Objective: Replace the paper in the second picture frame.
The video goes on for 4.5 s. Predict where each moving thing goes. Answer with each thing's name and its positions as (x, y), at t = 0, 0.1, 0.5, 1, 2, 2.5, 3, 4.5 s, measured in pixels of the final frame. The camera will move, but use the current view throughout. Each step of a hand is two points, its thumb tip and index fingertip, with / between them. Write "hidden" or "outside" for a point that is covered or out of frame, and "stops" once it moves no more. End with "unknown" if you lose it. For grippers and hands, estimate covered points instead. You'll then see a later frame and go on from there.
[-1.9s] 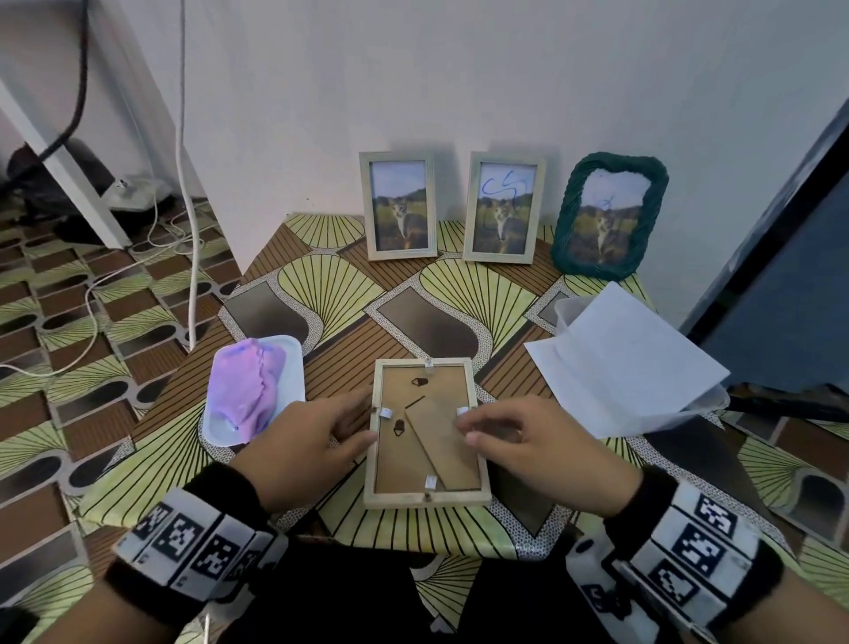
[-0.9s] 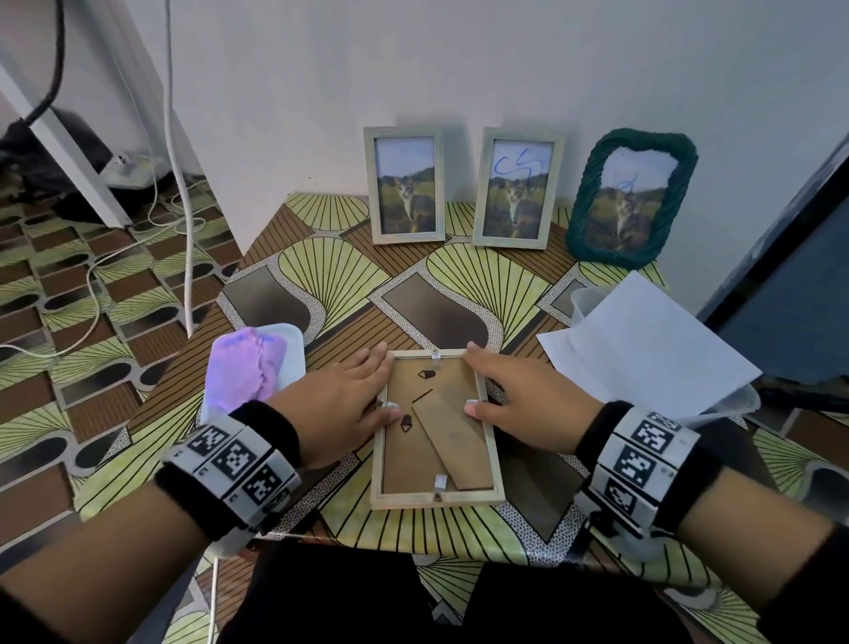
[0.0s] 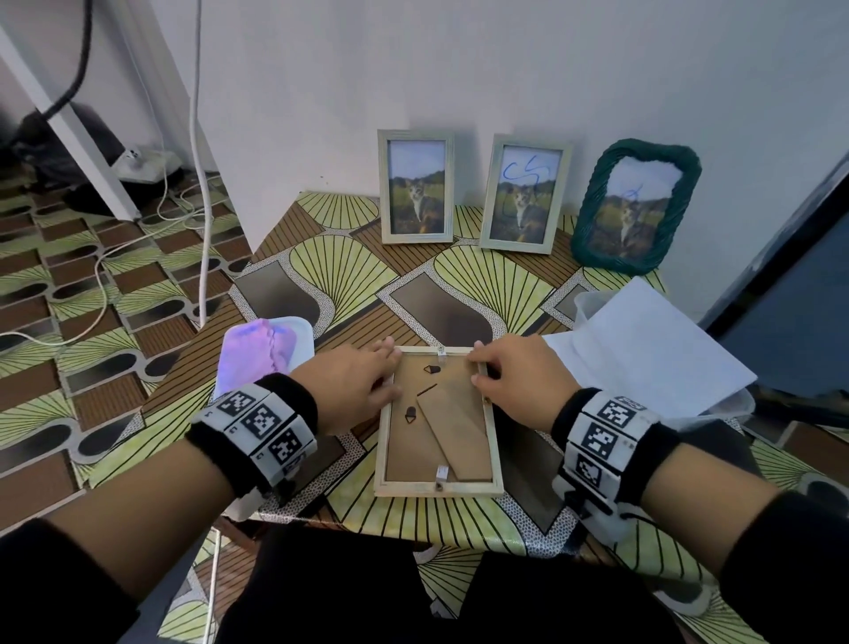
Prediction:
light wooden picture frame: (439, 420) (439, 420) (439, 419) (442, 417) (441, 401) stops
brown backing board with stand: (439, 418) (439, 419) (439, 417) (444, 417) (441, 400) stops
left hand: (399, 385)/(401, 346) (405, 392)/(405, 340) (372, 495)/(373, 457) (400, 503)/(400, 429) (381, 396)/(374, 348) (381, 377)/(362, 382) (386, 380)/(372, 372) (410, 411)/(404, 356)
right hand: (476, 369)/(473, 374) (475, 370)/(469, 346) (462, 374)/(462, 340) (484, 397)/(500, 382) (491, 390)/(527, 398) (488, 395)/(516, 396) (490, 390)/(519, 401) (503, 432)/(502, 399)

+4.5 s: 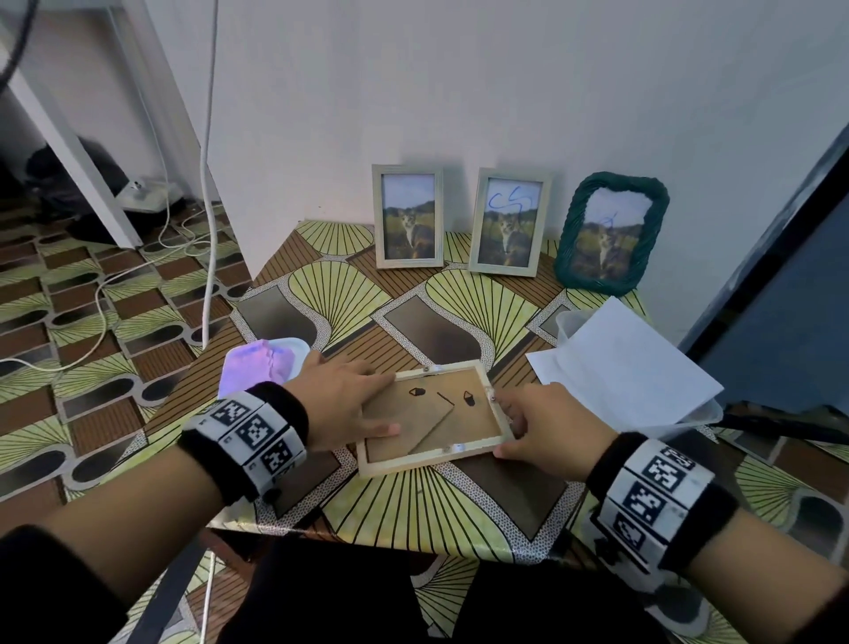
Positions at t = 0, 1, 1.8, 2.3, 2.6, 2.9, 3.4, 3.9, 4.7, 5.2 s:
light wooden picture frame: (432, 418) (448, 428) (449, 425) (449, 425) (449, 423) (448, 423) (457, 428) stops
brown backing board with stand: (432, 414) (451, 427) (452, 423) (445, 404) (347, 401) (339, 425) (362, 427) (363, 417) stops
left hand: (401, 425)/(397, 374) (433, 447)/(465, 403) (450, 404)/(453, 387) (435, 372)/(456, 362) (340, 375)/(364, 367) (328, 427)/(356, 376) (356, 429)/(386, 387) (432, 475)/(445, 402) stops
right hand: (491, 444)/(489, 413) (488, 473)/(476, 381) (492, 489)/(481, 374) (493, 488)/(479, 373) (491, 485)/(482, 373) (490, 487)/(481, 375) (496, 487)/(489, 383) (477, 475)/(458, 402) (477, 480)/(474, 424) (477, 472)/(481, 431)

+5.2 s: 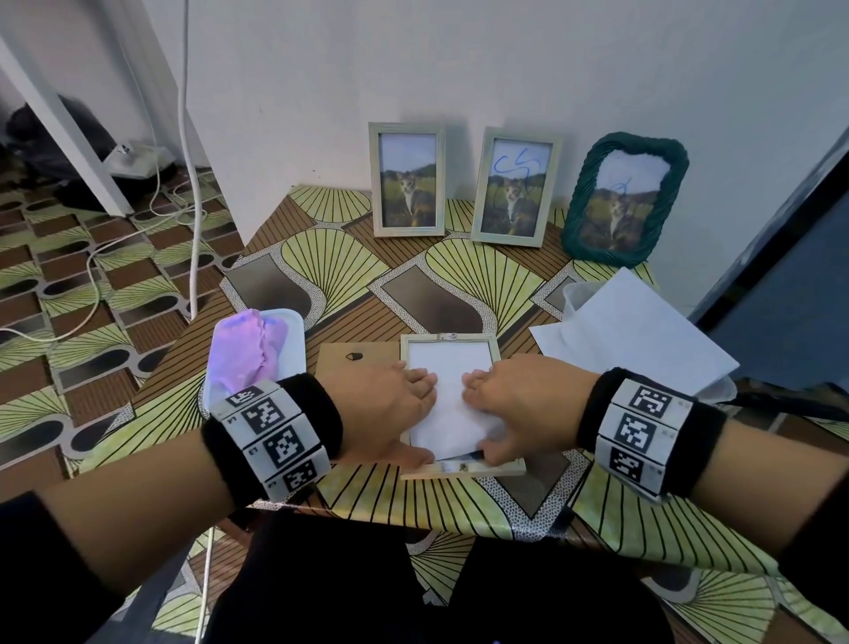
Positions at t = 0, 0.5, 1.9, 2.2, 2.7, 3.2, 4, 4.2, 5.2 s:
white paper insert: (452, 400) (457, 388) (457, 387) (456, 379) (510, 331) (586, 360) hidden hidden hidden
photo print with white back: (650, 339) (650, 339) (650, 339) (650, 339) (650, 339) (669, 335) (667, 346) (667, 346) (681, 329)
left hand: (435, 450)/(441, 379) (429, 442)/(442, 379) (434, 388)/(436, 346) (421, 373)/(432, 319) (456, 335)/(457, 260) (540, 354)/(526, 289) (596, 323)/(585, 281) (611, 338)/(587, 277) (616, 355)/(598, 300)
right hand: (477, 449)/(482, 407) (476, 436)/(464, 380) (477, 442)/(458, 377) (478, 409)/(469, 342) (612, 378)/(614, 346) (668, 355)/(651, 344) (696, 337)/(682, 330) (721, 330)/(720, 325) (742, 295)/(755, 313)

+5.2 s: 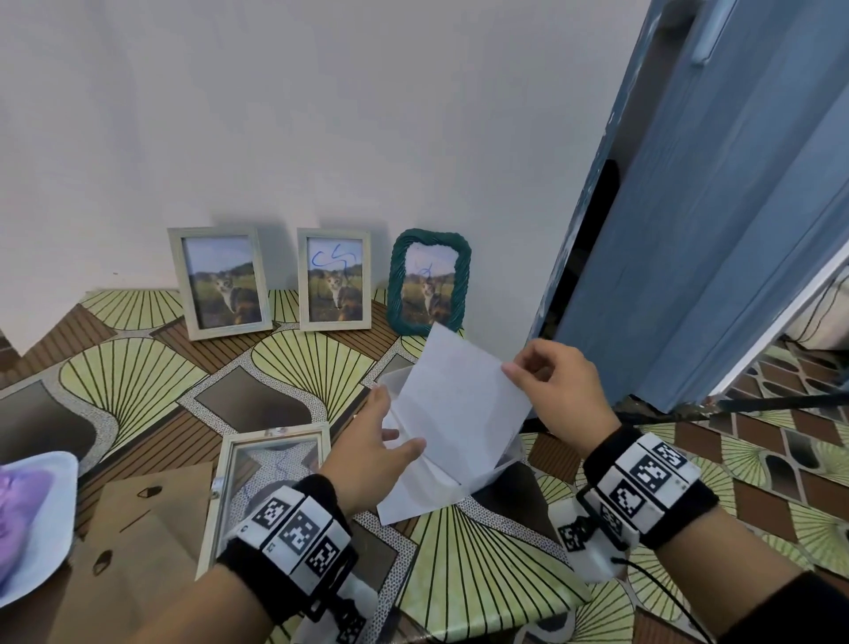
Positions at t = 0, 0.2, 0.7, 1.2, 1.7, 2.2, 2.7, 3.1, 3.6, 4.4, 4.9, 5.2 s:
light wooden picture frame: (268, 502) (268, 502) (268, 502) (268, 502) (268, 502) (268, 502) (268, 502) (268, 502) (268, 502) (280, 524) stops
brown backing board with stand: (137, 551) (137, 551) (137, 551) (137, 551) (137, 551) (129, 559) (104, 643) (91, 566) (256, 517) (273, 522) stops
photo print with white back: (460, 402) (482, 340) (394, 388) (285, 490) (263, 509) (261, 512) (274, 527) (274, 527) (274, 527) hidden hidden hidden
left hand: (420, 434)/(402, 382) (420, 427)/(397, 376) (283, 398)/(292, 355) (207, 571)/(218, 487) (206, 582)/(205, 485) (183, 613)/(178, 508) outside/(154, 597) (103, 574)/(138, 486) (258, 571)/(308, 493) (298, 578)/(328, 506) (240, 552)/(250, 468) (221, 565)/(232, 500)
right hand: (504, 363)/(514, 376) (526, 326)/(534, 339) (455, 364)/(463, 372) (323, 488)/(318, 469) (284, 526)/(280, 488) (274, 541)/(269, 488) (287, 559)/(276, 505) (297, 517)/(298, 459) (348, 482)/(322, 465) (335, 485)/(317, 464) (306, 503)/(318, 479) (319, 510)/(341, 505)

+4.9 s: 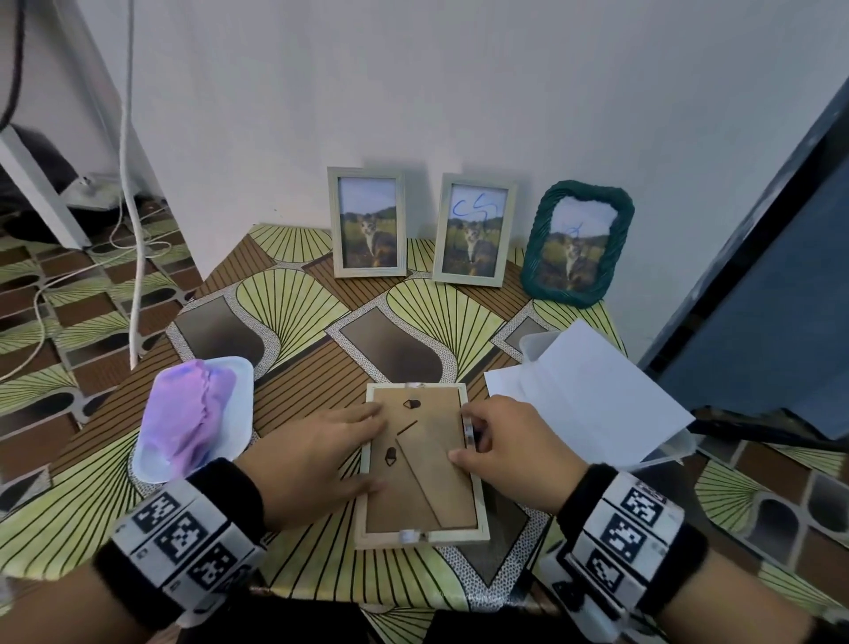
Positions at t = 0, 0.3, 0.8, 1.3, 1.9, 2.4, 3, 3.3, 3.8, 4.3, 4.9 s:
light wooden picture frame: (421, 463) (420, 463) (420, 462) (418, 463) (419, 462) (415, 461) (416, 462) (420, 460) (396, 464) stops
brown backing board with stand: (421, 461) (420, 460) (420, 459) (417, 462) (418, 460) (415, 460) (416, 462) (420, 459) (397, 462) stops
left hand: (384, 476)/(393, 403) (370, 484)/(378, 429) (391, 478)/(387, 397) (386, 484)/(392, 408) (404, 403)/(410, 383) (403, 403)/(410, 377) (395, 412)/(404, 385) (375, 429)/(372, 406) (347, 462)/(343, 427) (320, 469)/(327, 437) (330, 465)/(327, 447)
right hand: (446, 447)/(454, 427) (458, 456)/(478, 456) (435, 440)/(437, 409) (434, 445)/(436, 411) (451, 424)/(480, 428) (445, 424)/(483, 439) (448, 422)/(485, 441) (442, 407)/(473, 426) (454, 508)/(462, 486) (467, 471)/(460, 447) (445, 461)/(467, 449)

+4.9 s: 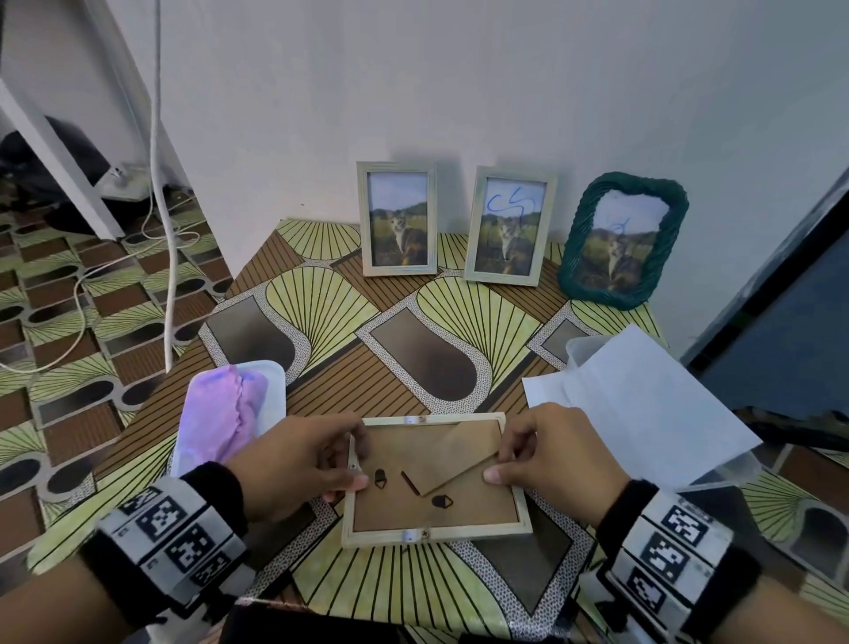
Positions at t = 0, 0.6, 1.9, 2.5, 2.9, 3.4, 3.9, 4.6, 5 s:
light wooden picture frame: (434, 478) (435, 477) (439, 457) (439, 458) (440, 457) (444, 450) (413, 463) (421, 476) (422, 456)
brown backing board with stand: (434, 475) (435, 477) (439, 456) (439, 457) (440, 456) (444, 449) (413, 461) (420, 470) hidden
left hand: (366, 479)/(362, 461) (375, 595)/(419, 548) (399, 460)/(399, 400) (401, 460)/(399, 398) (397, 467)/(416, 417) (412, 574)/(434, 504) (334, 527)/(360, 461) (343, 554)/(372, 468) (337, 438)/(364, 408)
right hand: (484, 478)/(506, 466) (442, 431)/(419, 416) (473, 436)/(509, 440) (494, 443)/(484, 447) (476, 441)/(465, 446) (467, 385)/(461, 359) (480, 450)/(507, 467) (498, 425)/(497, 458) (523, 363)/(482, 389)

